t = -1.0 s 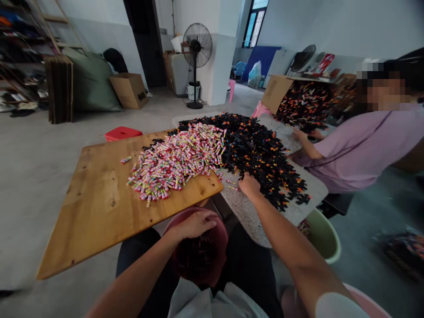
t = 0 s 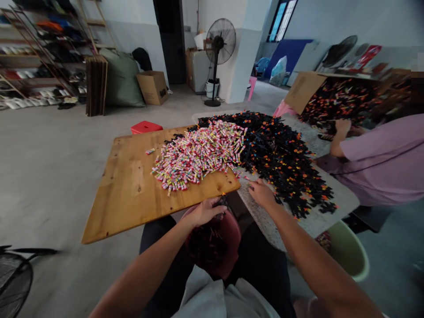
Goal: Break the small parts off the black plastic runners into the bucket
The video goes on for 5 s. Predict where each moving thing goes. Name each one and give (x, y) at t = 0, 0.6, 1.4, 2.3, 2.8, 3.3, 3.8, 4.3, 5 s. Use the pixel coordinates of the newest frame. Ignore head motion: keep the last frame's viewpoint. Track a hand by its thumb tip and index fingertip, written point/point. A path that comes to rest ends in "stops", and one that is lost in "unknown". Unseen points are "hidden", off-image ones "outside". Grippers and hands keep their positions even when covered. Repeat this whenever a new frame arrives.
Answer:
black plastic piece: (221, 201) (212, 188) (210, 190) (210, 191) (211, 194) (211, 201) (205, 244) hidden hidden
pink and white small tube: (252, 184) (229, 195) (226, 203) (225, 202) (223, 205) (226, 212) (202, 253) hidden hidden
black plastic piece: hidden (277, 203) (277, 203) (277, 203) (277, 203) (277, 203) (276, 198) (274, 196) (221, 210)
left hand: (227, 208)/(226, 209) (218, 189)/(209, 177) (217, 186)/(211, 188) (215, 190)/(210, 191) (217, 190)/(213, 191) unknown
right hand: (249, 188)/(247, 183) (231, 198)/(234, 199) (230, 208)/(227, 200) (226, 211)/(220, 199) (226, 215)/(222, 203) (229, 214)/(222, 209) (274, 202)/(275, 200) (276, 203)/(280, 199) (271, 195)/(272, 194)

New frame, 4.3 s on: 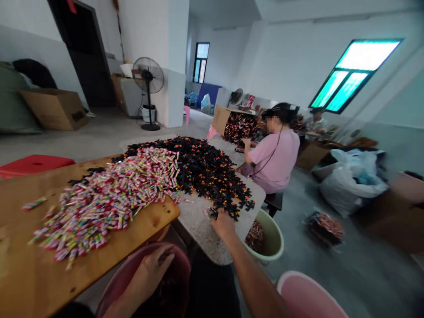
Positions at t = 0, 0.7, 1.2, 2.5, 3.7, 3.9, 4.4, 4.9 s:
black plastic piece: (213, 213) (158, 252) (159, 247) (158, 250) (152, 267) (142, 278) (149, 281) hidden
pink and white small tube: (207, 214) (213, 211) (193, 228) (172, 246) (166, 255) (154, 269) hidden hidden
black plastic piece: hidden hidden hidden hidden hidden hidden (189, 194) (190, 211)
left hand: (172, 255)/(176, 246) (163, 253)/(167, 251) (164, 250)/(165, 237) (167, 251)/(169, 239) (163, 264)/(160, 265) (152, 279)/(152, 271) (154, 286)/(158, 273) (169, 268)/(173, 261)
right hand: (216, 219)/(219, 213) (210, 212)/(212, 211) (193, 228)/(194, 229) (174, 246)/(172, 243) (174, 231)/(171, 228) (192, 206)/(193, 200) (190, 199)/(192, 196) (197, 214)/(198, 212)

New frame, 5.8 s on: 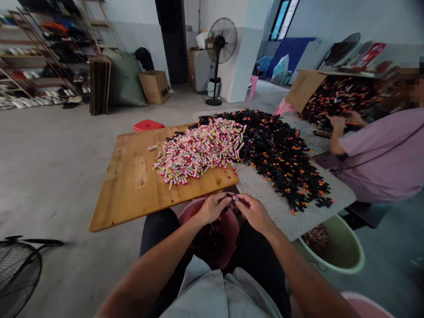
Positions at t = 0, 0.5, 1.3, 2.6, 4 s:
black plastic piece: (229, 197) (220, 201) (219, 201) (218, 204) hidden
pink and white small tube: (235, 199) (231, 196) (230, 205) (229, 208) (227, 212)
left hand: (231, 198)/(234, 197) (231, 209)/(228, 206) (227, 209)/(217, 210) (227, 209)/(222, 211) unknown
right hand: (236, 201)/(232, 199) (233, 198)/(229, 194) (232, 207)/(227, 204) (232, 210)/(224, 208) (228, 215)/(223, 214)

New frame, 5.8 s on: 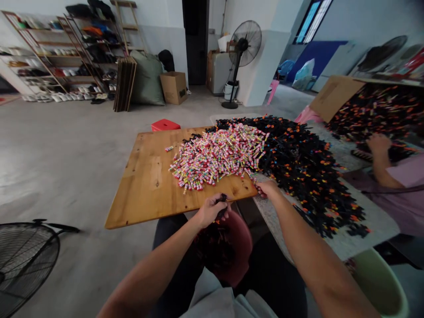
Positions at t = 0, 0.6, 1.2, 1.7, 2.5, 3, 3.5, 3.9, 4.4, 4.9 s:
black plastic piece: (221, 201) (233, 210) (233, 214) (234, 219) (233, 219) (232, 219) (230, 228) (223, 233) hidden hidden
pink and white small tube: (259, 189) (242, 204) (241, 210) (244, 220) (242, 220) (241, 220) (240, 229) (228, 230) hidden hidden
black plastic piece: hidden hidden hidden hidden hidden hidden hidden hidden (266, 173) (240, 197)
left hand: (229, 204)/(229, 201) (246, 217)/(241, 220) (244, 225)/(240, 222) (245, 230)/(243, 225) (240, 229)/(239, 222) (238, 228)/(238, 222) (240, 236)/(237, 237) (228, 244)/(230, 226) (226, 232)/(229, 224) (242, 194)/(241, 192)
right hand: (252, 179)/(254, 187) (245, 205)/(244, 204) (247, 215)/(239, 211) (249, 222)/(241, 220) (247, 221)/(239, 219) (245, 221)/(238, 218) (243, 232)/(236, 230) (257, 183)/(256, 187) (264, 175)/(267, 175) (246, 208)/(247, 211)

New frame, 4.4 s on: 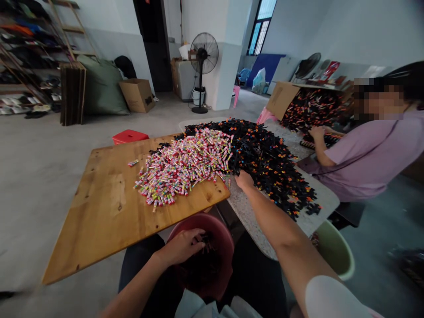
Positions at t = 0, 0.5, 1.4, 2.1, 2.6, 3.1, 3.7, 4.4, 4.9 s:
black plastic piece: (237, 173) (214, 203) (202, 216) (203, 224) (205, 230) hidden hidden hidden hidden
pink and white small tube: hidden hidden (209, 209) (208, 219) (215, 229) hidden hidden hidden hidden
black plastic piece: hidden hidden hidden hidden (265, 211) (267, 204) (206, 228) (148, 227) (155, 225)
pink and white small tube: hidden hidden hidden hidden hidden hidden hidden (182, 189) (178, 209)
left hand: (204, 244)/(206, 234) (213, 201)/(214, 197) (212, 221)/(209, 222) (209, 232)/(206, 231) (215, 238)/(214, 236) (201, 232)/(203, 224) (206, 210)/(216, 222) (168, 226)/(166, 218) (175, 218)/(179, 217)
right hand: (235, 176)/(239, 175) (220, 213)/(222, 215) (209, 210)/(209, 208) (207, 219)/(206, 217) (212, 230)/(210, 231) (265, 205)/(268, 203) (217, 226)/(213, 227) (179, 190)/(182, 192) (180, 209)/(180, 208)

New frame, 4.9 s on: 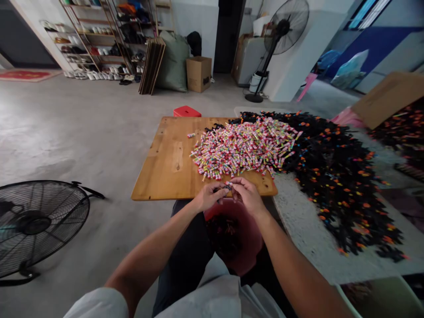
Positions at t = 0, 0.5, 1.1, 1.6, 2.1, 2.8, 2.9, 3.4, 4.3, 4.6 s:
black plastic piece: (223, 187) (230, 191) (230, 195) (232, 199) (233, 201) (233, 215) (232, 218) hidden hidden hidden
pink and white small tube: (230, 185) (239, 189) (240, 193) (239, 196) (240, 198) (235, 210) (234, 217) hidden hidden hidden
black plastic piece: hidden hidden hidden hidden hidden hidden hidden (305, 188) (223, 187) (201, 188)
left hand: (230, 191)/(229, 192) (234, 192)/(231, 195) (236, 197)/(237, 199) (240, 203)/(232, 202) (240, 205)/(231, 207) (239, 223)/(232, 219) (234, 228)/(232, 217) (237, 201)/(238, 200) (224, 178)/(224, 182) (208, 188)/(208, 186)
right hand: (233, 185)/(231, 184) (244, 190)/(240, 189) (245, 192)/(241, 192) (241, 191)/(238, 194) (242, 194)/(239, 197) (261, 194)/(257, 198) (291, 191)/(284, 191) (304, 191)/(306, 191) (230, 193)/(229, 199) (230, 175)/(233, 175)

